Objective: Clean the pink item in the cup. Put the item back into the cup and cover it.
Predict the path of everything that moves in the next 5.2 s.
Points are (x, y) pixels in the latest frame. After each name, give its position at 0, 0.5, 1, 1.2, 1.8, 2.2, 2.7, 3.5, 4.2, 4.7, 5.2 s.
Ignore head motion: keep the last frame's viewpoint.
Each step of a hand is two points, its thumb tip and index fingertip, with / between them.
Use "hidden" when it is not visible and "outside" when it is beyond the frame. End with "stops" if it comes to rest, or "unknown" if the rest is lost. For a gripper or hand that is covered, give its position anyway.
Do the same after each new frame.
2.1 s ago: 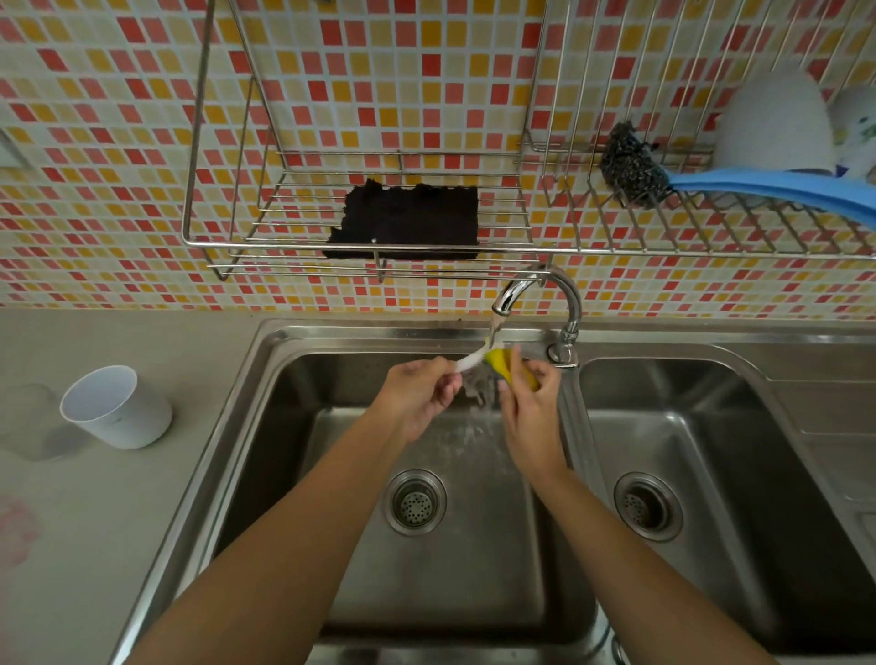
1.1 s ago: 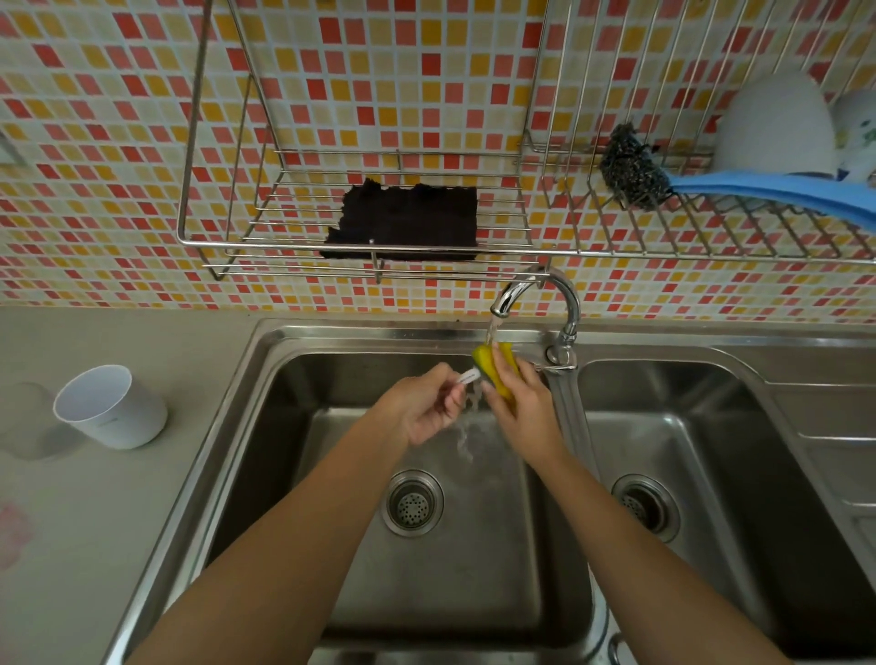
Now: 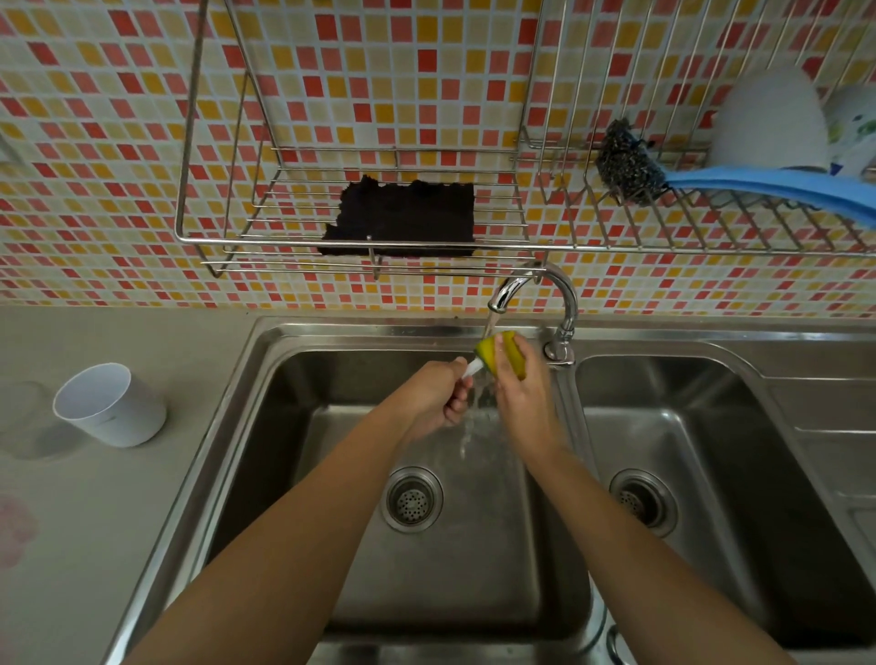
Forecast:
small pink and white stick: (474, 367) (482, 368) (482, 357) (478, 359) (425, 418) (389, 436) (306, 430) (155, 394) (79, 388) (107, 399) (119, 395)
yellow and green sponge: (501, 352) (510, 356) (542, 340) (574, 342) (489, 417) (454, 424) (374, 398) (276, 211) stops
left hand: (462, 359)/(470, 385) (467, 368)/(472, 388) (464, 351)/(467, 345) (458, 353)/(463, 351) (402, 403)/(410, 408) (367, 418)/(373, 418) (276, 419)/(284, 422) (98, 390)/(117, 387) (23, 374)/(47, 375) (69, 371)/(90, 375) (94, 384)/(109, 378)
right hand: (490, 372)/(490, 337) (516, 379)/(516, 348) (547, 347)/(543, 334) (577, 338)/(578, 337) (480, 405)/(488, 417) (456, 415)/(461, 431) (382, 360)/(356, 335) (226, 135)/(276, 129) (79, 454)/(139, 386) (74, 438)/(129, 377) (77, 437)/(135, 377)

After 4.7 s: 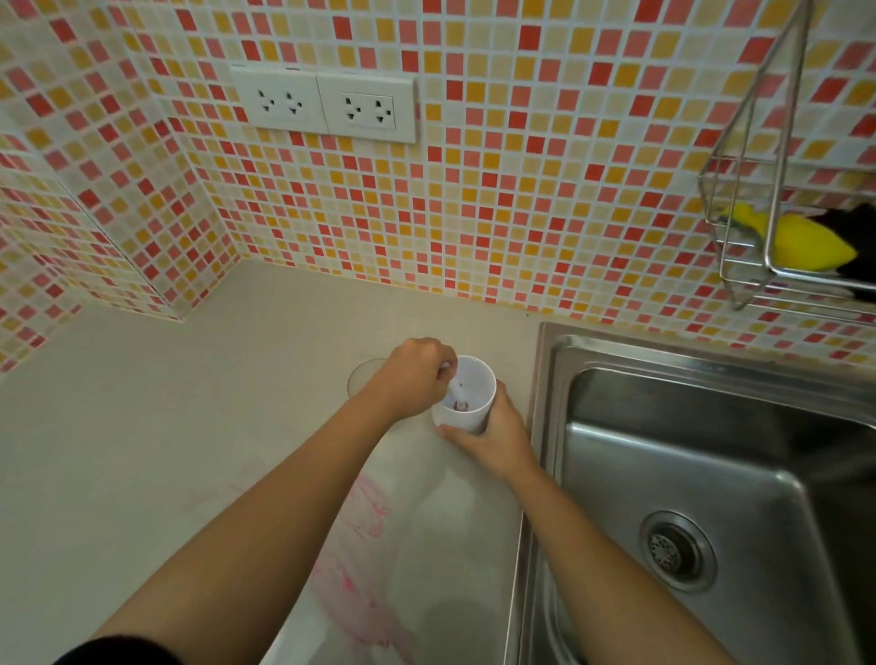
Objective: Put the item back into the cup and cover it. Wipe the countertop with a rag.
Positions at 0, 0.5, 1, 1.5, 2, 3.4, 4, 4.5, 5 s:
white plastic cup-shaped cover: (467, 395) (467, 397) (463, 395) (512, 370) (485, 369) (439, 394) (445, 388) stops
clear cup: (364, 378) (364, 378) (364, 378) (438, 395) (442, 396) (445, 429) hidden hidden hidden
black rag: (854, 247) (854, 247) (854, 247) (854, 247) (854, 247) (854, 247) (854, 247) (854, 247) outside
left hand: (443, 361)/(450, 366) (459, 377)/(462, 371) (354, 358)/(352, 309) (451, 433)/(421, 381) (459, 435)/(432, 375) (423, 427)/(429, 381) (619, 373)/(628, 319) outside outside
right hand: (437, 427)/(472, 373) (437, 426)/(474, 373) (438, 438)/(474, 381) (506, 416)/(537, 357) (515, 399)/(474, 334) (461, 419)/(432, 333) (672, 461)/(670, 438) outside outside

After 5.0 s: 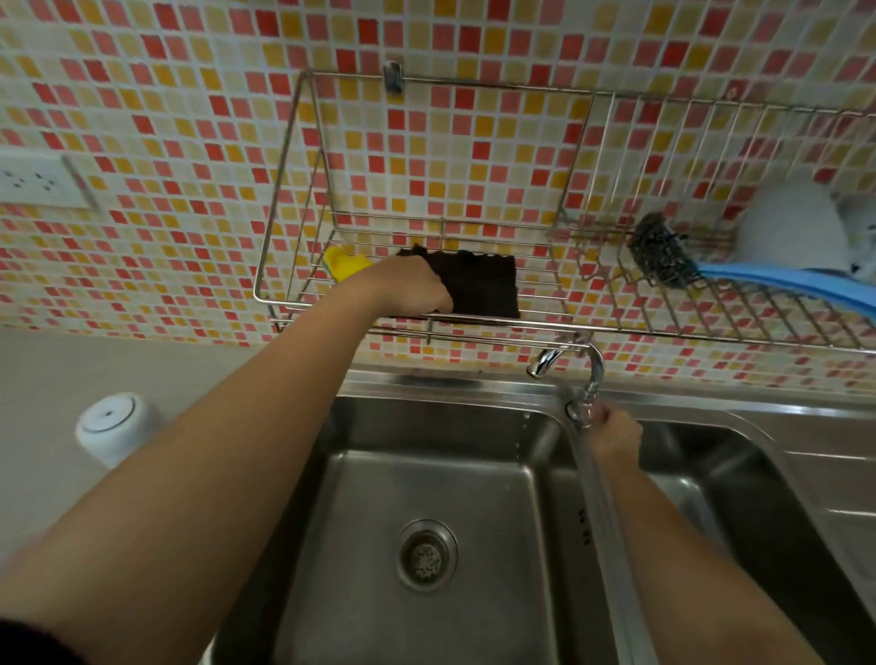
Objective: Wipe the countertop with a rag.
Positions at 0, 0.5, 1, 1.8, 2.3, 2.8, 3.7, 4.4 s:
black rag: (471, 284) (475, 284) (461, 208) (76, 555) outside outside outside outside
left hand: (449, 304)/(434, 298) (472, 329)/(488, 288) (434, 166)/(440, 177) outside outside outside outside outside
right hand: (598, 416)/(595, 417) (601, 321)/(620, 281) (576, 304)/(579, 270) (144, 593)/(173, 541) (149, 589)/(182, 540) (152, 587)/(183, 540) (104, 600)/(137, 544) (101, 600)/(136, 543)

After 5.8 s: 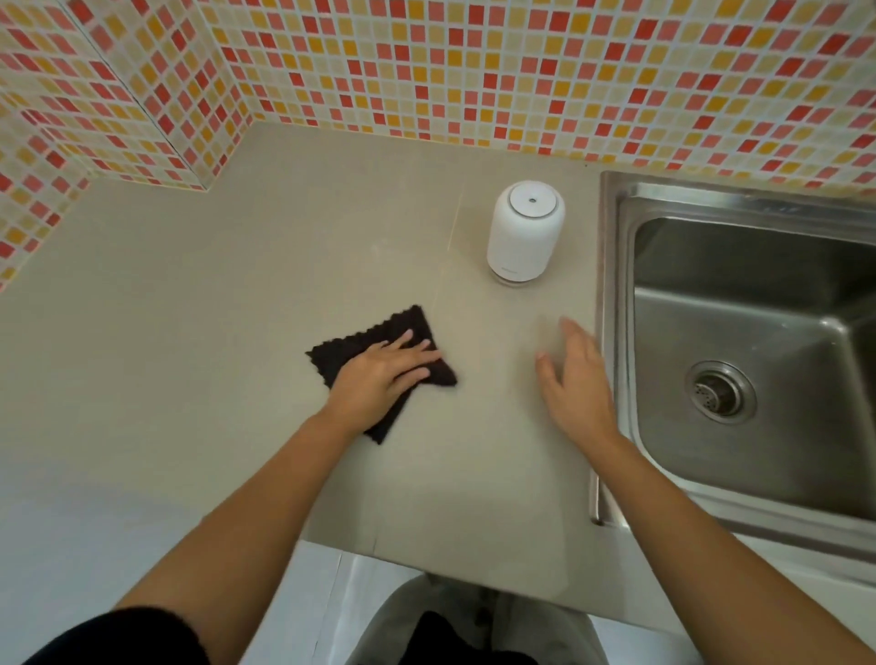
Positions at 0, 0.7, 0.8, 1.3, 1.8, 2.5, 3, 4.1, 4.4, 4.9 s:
white plastic cup-shaped cover: (524, 232) (521, 213) (528, 186) (564, 160) (576, 165) (541, 222) stops
black rag: (381, 367) (421, 401) (433, 455) (476, 465) (347, 245) (361, 332) (407, 386) (494, 454) (597, 332) outside
left hand: (423, 370)/(432, 352) (464, 431)/(477, 412) (463, 486)/(483, 470) (488, 494)/(508, 472) (386, 227)/(378, 207) (401, 330)/(414, 311) (438, 401)/(465, 380) (473, 411)/(455, 406) (566, 308)/(541, 309) unknown
right hand: (540, 350)/(566, 315) (482, 253)/(537, 211) (483, 238)/(540, 187) (509, 231)/(563, 164) (529, 229)/(584, 164) (502, 269)/(551, 225) (587, 382)/(607, 341) (515, 401)/(528, 394) (637, 310)/(643, 302) unknown

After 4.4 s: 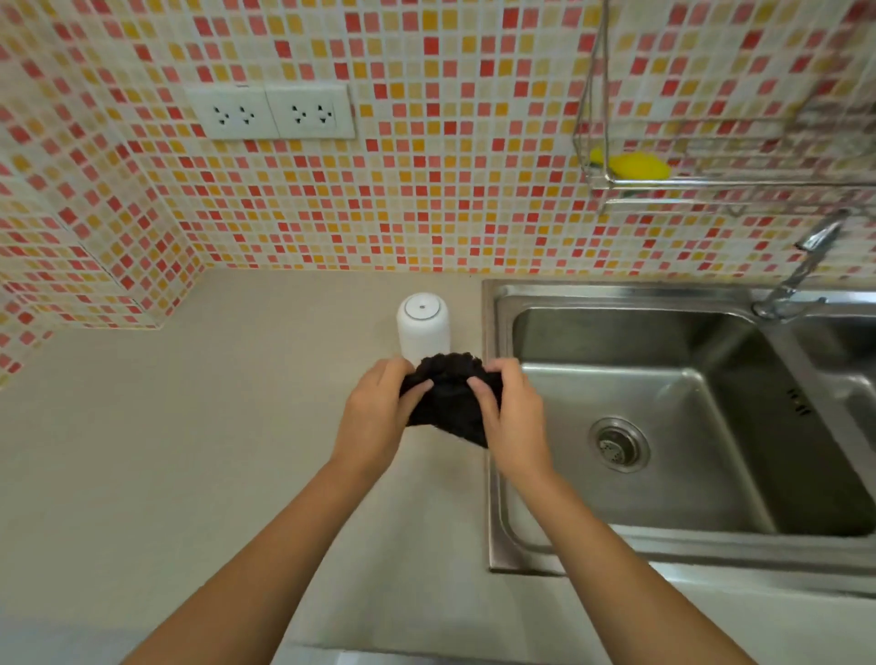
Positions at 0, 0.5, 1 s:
black rag: (450, 396) (823, 108) (751, 151)
left hand: (424, 381)/(408, 384) (855, 14)/(805, 18) (753, 107)/(724, 103)
right hand: (474, 376)/(482, 371) outside (798, 90)/(805, 74)

